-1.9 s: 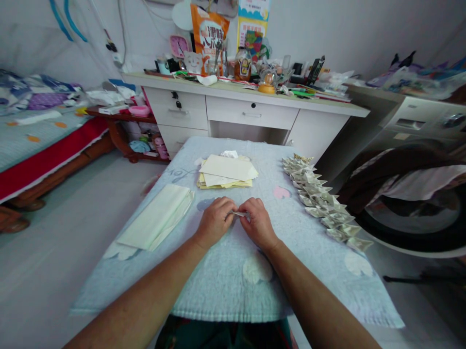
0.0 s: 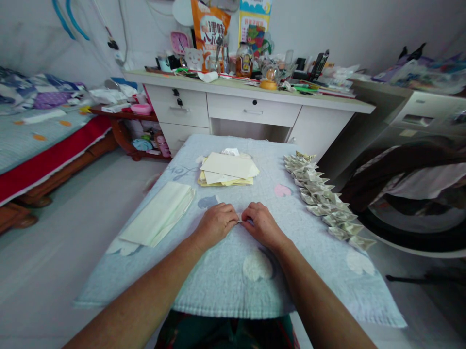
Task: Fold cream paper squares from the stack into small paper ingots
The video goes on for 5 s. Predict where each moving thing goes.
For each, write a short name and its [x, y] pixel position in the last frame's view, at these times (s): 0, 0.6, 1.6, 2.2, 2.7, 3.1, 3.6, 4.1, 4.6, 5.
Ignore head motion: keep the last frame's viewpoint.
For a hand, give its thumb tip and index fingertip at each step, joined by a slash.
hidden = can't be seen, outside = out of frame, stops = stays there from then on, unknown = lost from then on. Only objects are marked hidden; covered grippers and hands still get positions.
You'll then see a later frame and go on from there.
small folded cream paper: [240, 222] [239, 218] [238, 218] [239, 216] [239, 217] [240, 216] [239, 216] [238, 210] stops
left hand: [238, 221]/[238, 224] [236, 218]/[236, 221] [234, 216]/[232, 220] [235, 219]/[236, 217] [237, 220]/[240, 214] [238, 221]/[238, 219] [237, 218]/[236, 220] [233, 211]/[233, 214] [235, 213]/[234, 214] [237, 213]/[238, 211]

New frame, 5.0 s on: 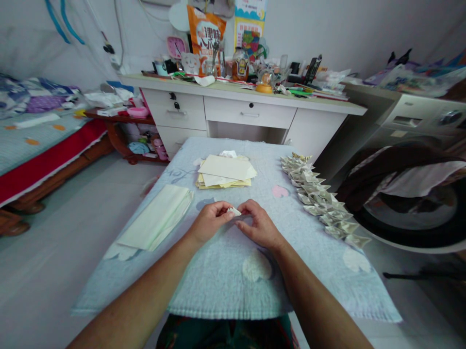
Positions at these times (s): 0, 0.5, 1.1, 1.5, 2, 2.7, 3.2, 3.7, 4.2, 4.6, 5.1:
small folded cream paper: [234, 211] [232, 211] [234, 213] [235, 212] [235, 211] [235, 210] [236, 213] [236, 218] [234, 226] [234, 213] [236, 215]
left hand: [235, 215]/[236, 213] [235, 214]/[234, 213] [235, 215]/[236, 215] [233, 213]/[234, 212] [235, 213]/[235, 213] [234, 213]/[233, 210] [235, 216]/[234, 217] stops

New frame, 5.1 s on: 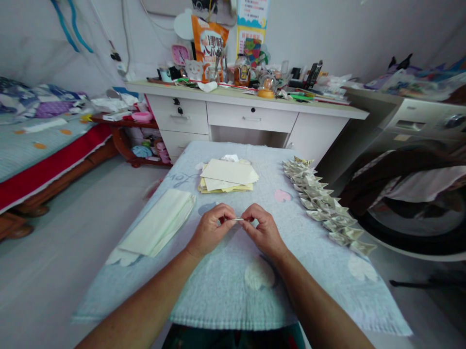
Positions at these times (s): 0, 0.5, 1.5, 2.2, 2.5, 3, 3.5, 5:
left hand: [236, 220]/[234, 225] [236, 221]/[234, 224] [237, 222]/[235, 212] [234, 222]/[233, 224] [234, 224]/[233, 226] [236, 224]/[236, 223] [235, 224]/[234, 226] [233, 220]/[237, 221]

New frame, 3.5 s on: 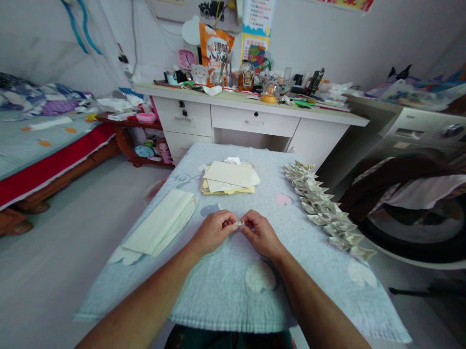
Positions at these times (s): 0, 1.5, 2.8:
left hand: [237, 226]/[236, 228] [235, 222]/[239, 223] [235, 212]/[233, 213]

